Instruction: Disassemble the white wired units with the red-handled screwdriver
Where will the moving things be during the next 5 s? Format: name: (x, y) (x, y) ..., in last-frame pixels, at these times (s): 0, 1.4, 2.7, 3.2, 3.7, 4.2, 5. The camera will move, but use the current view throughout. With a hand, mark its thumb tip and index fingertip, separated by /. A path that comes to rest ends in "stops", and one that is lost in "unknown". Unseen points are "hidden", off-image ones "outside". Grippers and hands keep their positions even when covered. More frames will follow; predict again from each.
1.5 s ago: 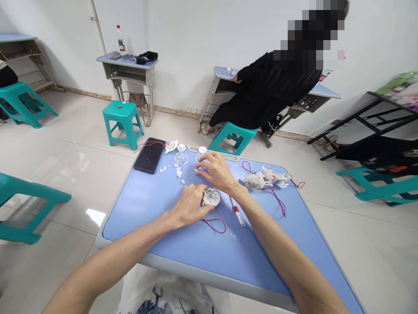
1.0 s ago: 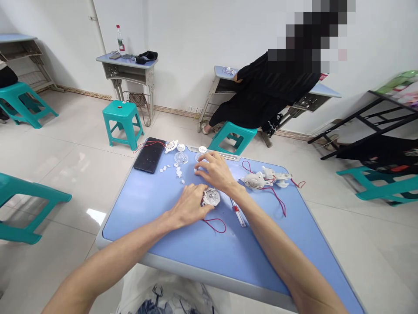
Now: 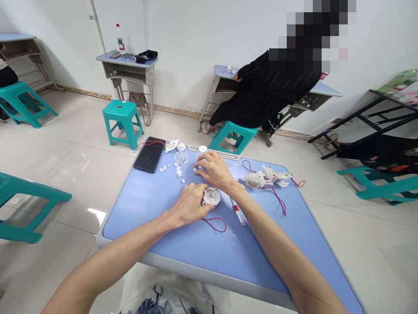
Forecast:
right hand: (195, 170)/(194, 169) (219, 201)/(216, 199) (216, 201)/(214, 199) (217, 202)/(214, 200) (217, 200)/(215, 201) (218, 201)/(214, 200) (217, 200)/(211, 200)

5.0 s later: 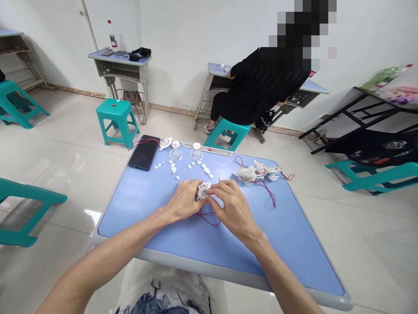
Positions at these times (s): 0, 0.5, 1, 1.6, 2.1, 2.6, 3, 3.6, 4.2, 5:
right hand: (210, 196)/(204, 196) (211, 196)/(201, 194) (210, 195)/(202, 193) (209, 196)/(203, 195) (210, 195)/(205, 194) (211, 193)/(205, 193) (196, 170)/(194, 170) (189, 169)/(185, 173) stops

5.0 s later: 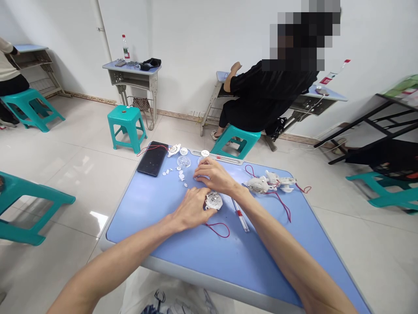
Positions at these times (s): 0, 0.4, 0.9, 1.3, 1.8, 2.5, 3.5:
white round unit with red wire: (214, 201) (214, 201) (212, 200) (214, 200) (230, 202) (255, 210) (206, 145)
left hand: (215, 210)/(213, 195) (214, 209)/(213, 196) (216, 208)/(215, 196) (223, 207)/(221, 195) (236, 213)/(227, 195) (239, 209)/(236, 218) (184, 131)/(194, 137)
right hand: (197, 177)/(193, 180) (200, 177)/(195, 176) (217, 201)/(215, 184) (218, 198)/(214, 187) (217, 210)/(214, 186) (237, 219)/(228, 202) (198, 149)/(199, 139)

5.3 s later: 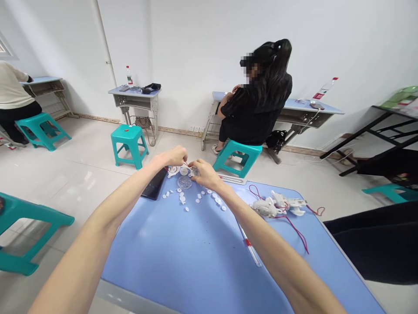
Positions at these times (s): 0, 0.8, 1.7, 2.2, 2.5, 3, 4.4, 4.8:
white round unit with red wire: (191, 169) (190, 170) (192, 168) (199, 169) stops
white round unit with red wire: (265, 208) (265, 208) (265, 208) (265, 208) (265, 208) (265, 208) (284, 211) (296, 223)
left hand: (179, 162)/(185, 163) (180, 165)/(187, 164) (180, 160)/(187, 161) (189, 150)/(198, 154) (224, 164)/(238, 167) (252, 239)/(262, 233) (327, 232)/(280, 189) (338, 238)/(307, 209)
right hand: (193, 178)/(188, 167) (192, 177)/(187, 168) (194, 174)/(188, 163) (223, 166)/(215, 157) (286, 181)/(274, 176) (285, 211)/(273, 191) (297, 221)/(289, 202) (309, 249)/(314, 221)

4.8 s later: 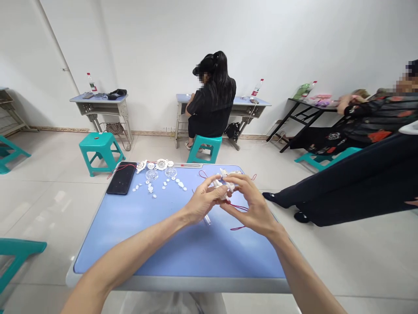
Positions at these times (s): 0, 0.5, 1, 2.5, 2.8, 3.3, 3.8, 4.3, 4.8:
white round unit with red wire: (220, 188) (196, 204) (192, 209) (191, 215) (192, 216) (193, 212) (194, 212) (191, 217) (191, 217)
left hand: (230, 187)/(225, 176) (201, 202)/(198, 192) (199, 208)/(197, 201) (200, 226)/(198, 210) (202, 228)/(199, 211) (200, 227)/(196, 203) (202, 226)/(201, 202) (195, 226)/(201, 216) (194, 225)/(200, 215)
right hand: (223, 200)/(223, 182) (202, 208)/(197, 199) (194, 215)/(197, 211) (198, 225)/(200, 225) (198, 226)/(202, 226) (200, 220)/(197, 208) (197, 216)/(202, 215) (197, 223)/(201, 223) (199, 223)/(199, 222)

